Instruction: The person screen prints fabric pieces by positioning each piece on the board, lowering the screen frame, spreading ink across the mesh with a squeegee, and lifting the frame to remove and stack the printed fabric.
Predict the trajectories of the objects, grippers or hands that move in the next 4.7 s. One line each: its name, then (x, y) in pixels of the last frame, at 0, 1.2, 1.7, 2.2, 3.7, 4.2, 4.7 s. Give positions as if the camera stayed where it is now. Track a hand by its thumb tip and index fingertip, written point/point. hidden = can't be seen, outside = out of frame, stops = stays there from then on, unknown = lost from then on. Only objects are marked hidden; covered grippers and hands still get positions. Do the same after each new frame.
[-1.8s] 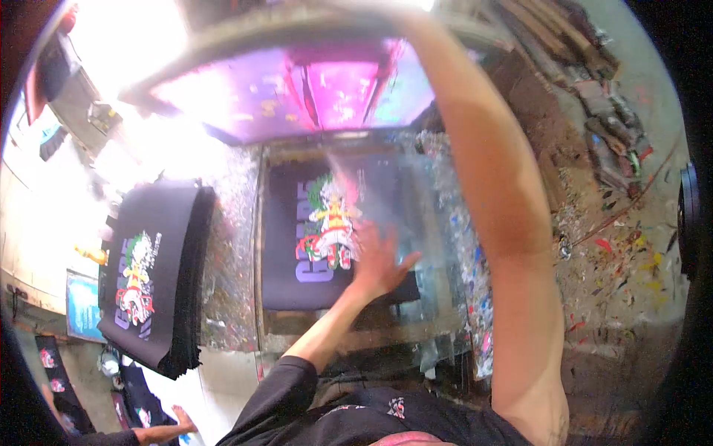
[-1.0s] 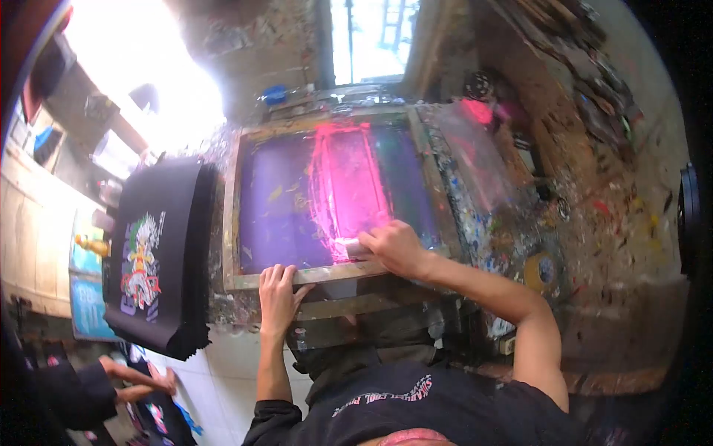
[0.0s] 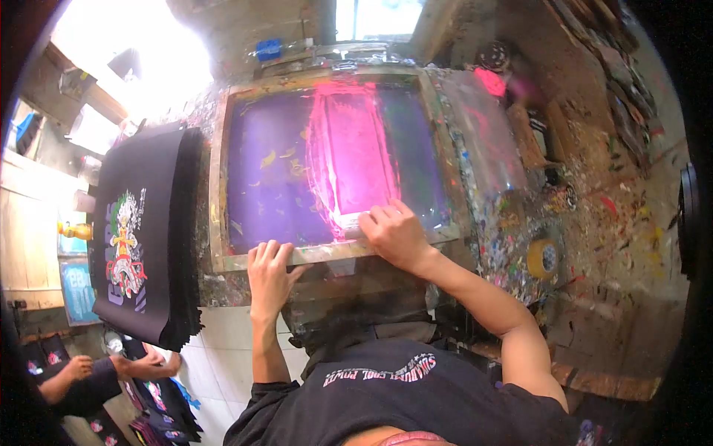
wooden screen printing frame: (332, 165) (290, 19) (300, 10) (314, 16) hidden hidden (304, 9)
wooden squeegee: (365, 221) outside stops
clear plastic alignment sheet: (488, 134) (488, 134) (488, 134) (480, 127) (381, 152) (381, 152) (414, 139)
black printed fabric piece: hidden (308, 180) (147, 230) (124, 272) hidden hidden hidden
left hand: (305, 268)/(291, 250) (251, 263)/(242, 250) (96, 296)/(71, 289) (480, 208)/(492, 183) unknown
right hand: (353, 231)/(373, 221) outside outside outside unknown

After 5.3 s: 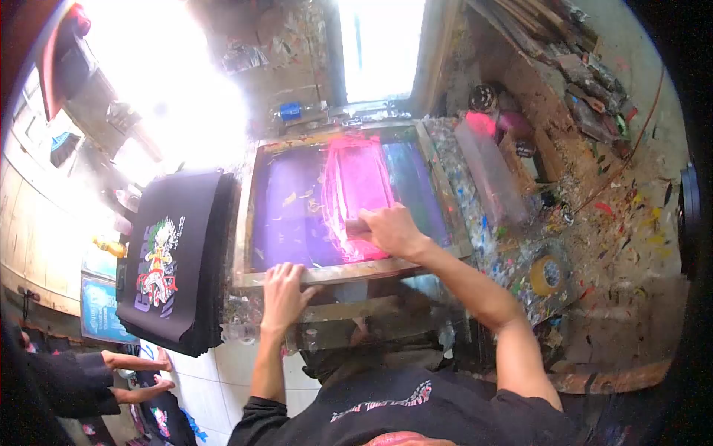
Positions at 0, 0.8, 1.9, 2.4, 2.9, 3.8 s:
wooden screen printing frame: (343, 203) (334, 199) (338, 203) (339, 198) (340, 202) (333, 82)
wooden squeegee: (368, 225) (358, 135) (366, 164) (355, 137) (373, 249) (348, 45)
left hand: (316, 285)/(300, 266) (320, 288)/(306, 271) (320, 287)/(306, 270) (320, 289)/(307, 271) (320, 286)/(307, 270) (313, 268)/(316, 259)
right hand: (353, 236)/(365, 222) (348, 143)/(355, 131) (350, 166)/(355, 161) (345, 140)/(348, 131) (356, 239)/(370, 230) (318, 19)/(351, 29)

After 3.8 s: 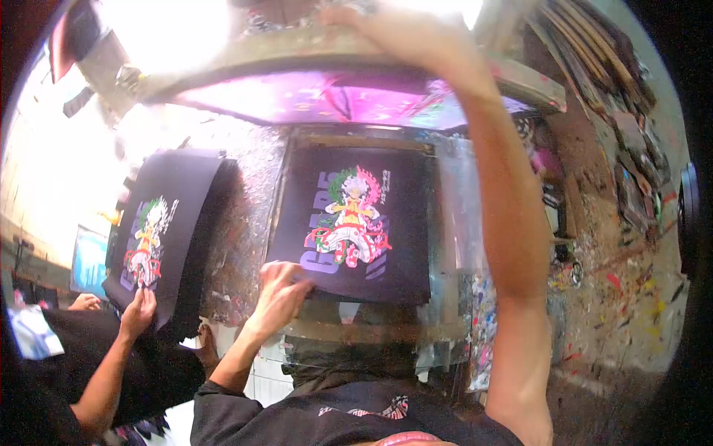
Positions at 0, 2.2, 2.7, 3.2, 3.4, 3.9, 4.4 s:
wooden screen printing frame: (351, 95) hidden hidden (340, 74) (358, 100) (348, 226) (335, 217)
wooden squeegee: (384, 80) (384, 80) (384, 80) (384, 80) (384, 80) (363, 262) (366, 175)
clear plastic alignment sheet: (459, 201) (459, 201) (459, 201) (406, 210) (462, 197) stops

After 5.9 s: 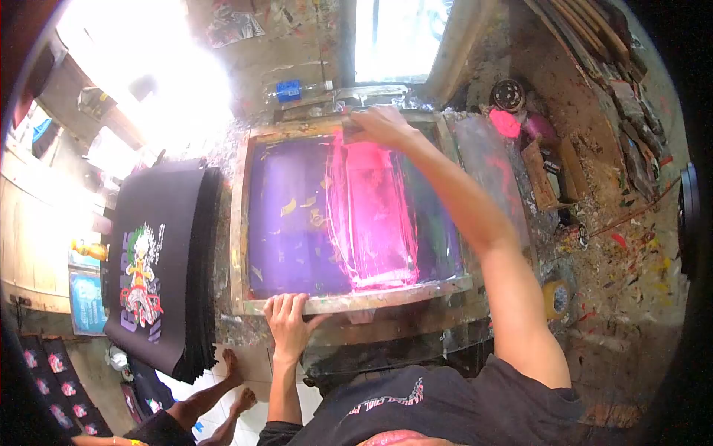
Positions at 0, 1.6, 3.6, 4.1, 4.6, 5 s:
wooden screen printing frame: (351, 212) (325, 67) hidden hidden (342, 59) (388, 208)
wooden squeegee: (363, 129) (391, 29) (391, 29) (391, 29) (391, 29) (376, 224)
clear plastic alignment sheet: (492, 173) (492, 173) (492, 173) (492, 173) (440, 194) (498, 182)
black printed fabric piece: hidden (417, 241) hidden hidden (370, 216) (370, 216)
left hand: (328, 316)/(304, 298) (253, 312)/(233, 293) unknown
right hand: (351, 140)/(360, 124) outside unknown

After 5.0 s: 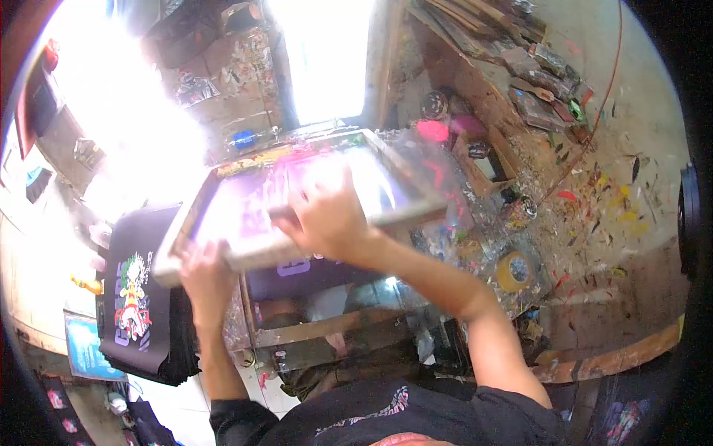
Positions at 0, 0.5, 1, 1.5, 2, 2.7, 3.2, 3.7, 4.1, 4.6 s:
wooden screen printing frame: (299, 198) (290, 223) (290, 223) (286, 222) (259, 121) (256, 103) (266, 100) (260, 100) stops
wooden squeegee: (295, 214) (319, 215) (312, 203) (324, 257) (281, 68) stops
black printed fabric piece: (312, 273) hidden hidden hidden (301, 227) (157, 273) (123, 301) stops
bundle of black printed fabric: (143, 290) (143, 290) (143, 290) (143, 290) (143, 290) (143, 290) (143, 290) (155, 300) (156, 304) (139, 293)
left hand: (232, 262)/(221, 241) (284, 311)/(265, 299) (279, 312)/(265, 296) (266, 296)/(244, 283) (296, 296)/(294, 281) (116, 322)/(88, 298) (137, 333)/(122, 327) (156, 293)/(152, 293) (165, 287)/(155, 287) (159, 278)/(149, 278)
right hand: (279, 222)/(299, 195) (308, 215)/(309, 210) (296, 208)/(311, 198) (302, 262)/(321, 244) (250, 61)/(286, 54) (272, 22)/(285, 22) (291, 9)/(290, 5) (262, 22)/(284, 21) (239, 31)/(263, 33) (243, 31)/(274, 30)

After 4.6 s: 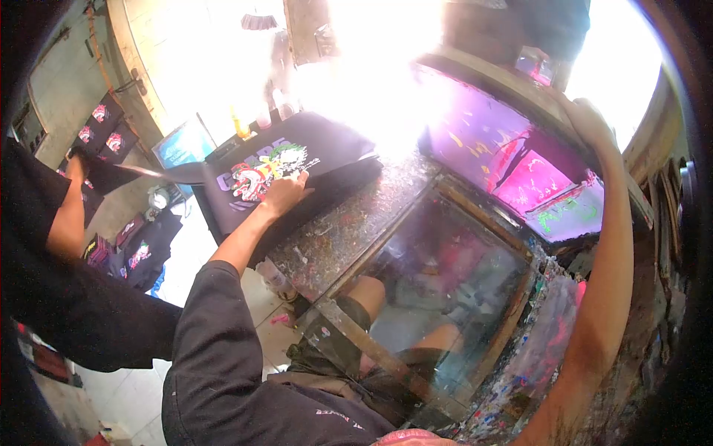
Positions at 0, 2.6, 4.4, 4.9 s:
clear plastic alignment sheet: (548, 334) (547, 325) (477, 292) (477, 292)
bundle of black printed fabric: (276, 173) (449, 273) hidden hidden
left hand: (305, 184)/(298, 175) (505, 384)/(523, 377) unknown
right hand: (550, 89)/(566, 110) (551, 83)/(552, 83) unknown

